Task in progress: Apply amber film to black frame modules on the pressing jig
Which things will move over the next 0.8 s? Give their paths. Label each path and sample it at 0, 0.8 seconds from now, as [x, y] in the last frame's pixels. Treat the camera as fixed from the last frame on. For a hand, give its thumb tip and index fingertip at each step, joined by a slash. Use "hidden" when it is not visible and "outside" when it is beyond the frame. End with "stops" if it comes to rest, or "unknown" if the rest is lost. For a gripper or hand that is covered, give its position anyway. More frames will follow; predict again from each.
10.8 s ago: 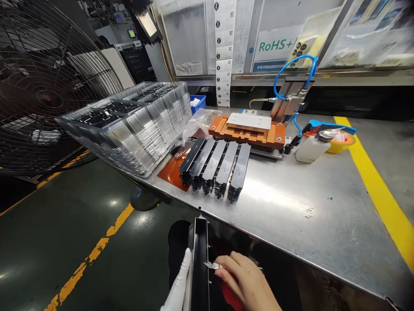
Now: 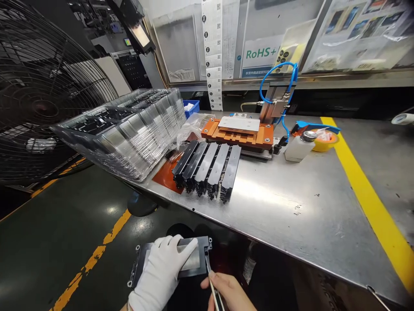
metal craft knife: [213, 287] [233, 260]
left hand: [167, 261]/[193, 240] [168, 272]/[196, 247]
right hand: [209, 265]/[200, 288] [227, 263]/[217, 249]

